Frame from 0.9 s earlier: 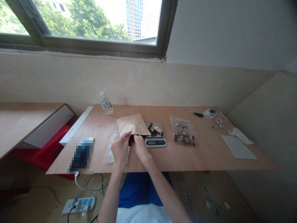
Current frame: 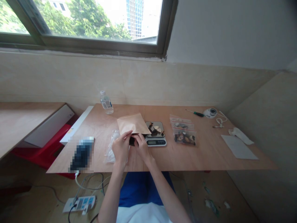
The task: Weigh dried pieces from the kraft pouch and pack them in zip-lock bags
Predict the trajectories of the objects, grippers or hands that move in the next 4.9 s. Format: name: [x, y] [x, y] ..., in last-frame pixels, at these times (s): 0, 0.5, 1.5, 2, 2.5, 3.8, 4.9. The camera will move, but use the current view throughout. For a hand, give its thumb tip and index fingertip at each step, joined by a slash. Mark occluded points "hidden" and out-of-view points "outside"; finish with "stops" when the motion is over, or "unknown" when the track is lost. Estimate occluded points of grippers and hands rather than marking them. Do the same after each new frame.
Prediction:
kraft paper pouch with red label: [133, 125] [133, 125] [133, 125] [132, 124] [132, 125] [132, 125] [129, 112]
right hand: [136, 140]/[129, 137] [137, 144]/[132, 140] [163, 120]/[161, 119] [131, 140]/[127, 142] [126, 132]/[124, 130] [157, 139]/[153, 136] [161, 157]/[155, 153]

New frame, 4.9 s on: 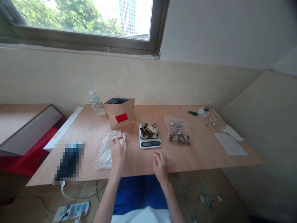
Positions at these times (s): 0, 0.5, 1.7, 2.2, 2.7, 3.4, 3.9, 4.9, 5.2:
clear zip-lock bag with red seal: [111, 149] [117, 148] [136, 157] [136, 149] [133, 142] [134, 142] [135, 142] [132, 142] [132, 142]
left hand: [124, 141]/[124, 138] [127, 150]/[127, 150] [134, 154]/[135, 155] [126, 151]/[126, 153] [127, 145]/[127, 144] [129, 141]/[128, 141] [130, 142]/[129, 141] [124, 142]/[124, 142] [123, 142]/[123, 143]
right hand: [157, 159]/[150, 155] [137, 158]/[135, 152] [138, 151]/[140, 154] [147, 148]/[148, 152] [152, 136]/[152, 135] [154, 133]/[157, 130] [158, 134]/[157, 131] [146, 126]/[141, 125] [141, 132]/[140, 129]

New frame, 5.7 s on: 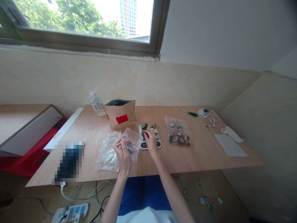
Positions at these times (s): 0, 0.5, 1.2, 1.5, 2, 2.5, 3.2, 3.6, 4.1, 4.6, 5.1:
clear zip-lock bag with red seal: [130, 143] [132, 145] [132, 143] [133, 143] [134, 147] [134, 146] [135, 145] [134, 145] [132, 146] [138, 146] [142, 153]
bunch of brown and pale dried pieces: [148, 132] [133, 137] [151, 130] [153, 131] [137, 132] [134, 142] [134, 144] [134, 145] [132, 146] [138, 149] [140, 156]
left hand: [123, 143]/[123, 144] [125, 144]/[125, 144] [122, 145]/[123, 146] [123, 145]/[124, 146] [126, 144]/[127, 145] [125, 145]/[126, 147] [123, 145]/[124, 147] [123, 145]/[124, 148] [122, 145]/[123, 147] [131, 145]/[131, 144] [130, 142]/[131, 145]
right hand: [146, 132]/[142, 130] [133, 136]/[130, 134] [150, 131]/[151, 123] [153, 130]/[151, 127] [133, 133]/[132, 127] [136, 133]/[131, 132] [144, 128]/[142, 125] [144, 124]/[142, 122] [138, 137]/[138, 127] [143, 143]/[146, 131] [156, 143]/[151, 136]

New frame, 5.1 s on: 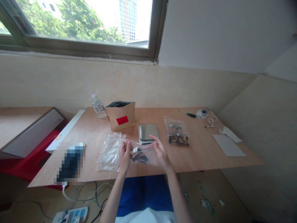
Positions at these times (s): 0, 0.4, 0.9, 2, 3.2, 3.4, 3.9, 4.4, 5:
bunch of brown and pale dried pieces: [140, 156] [143, 154] [146, 154] [146, 152] [146, 154] [146, 154] stops
left hand: [130, 143]/[131, 146] [132, 144]/[133, 146] [133, 146]/[135, 148] [133, 145]/[134, 146] [136, 147]/[136, 147] [136, 148]/[136, 148] [139, 149]/[138, 148] stops
right hand: [156, 142]/[150, 136] [156, 141]/[154, 139] [158, 144]/[156, 147] [161, 144]/[159, 144] [159, 145]/[158, 145] [160, 145]/[158, 145] [158, 147]/[157, 146] stops

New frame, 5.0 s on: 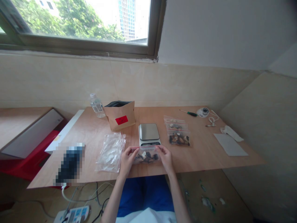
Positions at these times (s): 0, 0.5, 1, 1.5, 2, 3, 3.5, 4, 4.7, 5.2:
left hand: [138, 150]/[139, 149] [138, 150]/[138, 150] [139, 150]/[139, 149] [140, 151]/[140, 151] [140, 151]/[140, 153] [143, 152]/[144, 151] [143, 151]/[144, 151] [143, 151]/[144, 150] [141, 150]/[142, 149] [136, 148]/[138, 148]
right hand: [157, 147]/[155, 147] [156, 147]/[155, 147] [155, 149]/[153, 148] [154, 148]/[153, 148] [154, 149]/[153, 149] [153, 150]/[152, 150] [148, 150]/[148, 147] [149, 147]/[147, 152] [148, 148]/[147, 151] [154, 146]/[151, 150]

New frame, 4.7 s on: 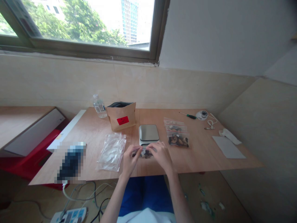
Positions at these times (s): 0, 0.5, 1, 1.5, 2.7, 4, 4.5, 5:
kraft paper pouch with red label: [122, 116] [122, 116] [122, 116] [122, 116] [121, 116] [129, 130] stops
clear zip-lock bag with red seal: [145, 152] [145, 152] [145, 154] [152, 151] [167, 131] stops
bunch of brown and pale dried pieces: [145, 154] [145, 155] [145, 156] [154, 153] hidden [165, 134] stops
left hand: [141, 150]/[143, 149] [137, 147]/[139, 148] [132, 145]/[136, 151] [127, 144]/[138, 148] [111, 104]/[113, 104] [126, 139]/[127, 136] stops
right hand: [148, 147]/[147, 151] [154, 147]/[151, 150] [158, 147]/[153, 148] [167, 141]/[163, 143] [157, 133]/[158, 128] unknown

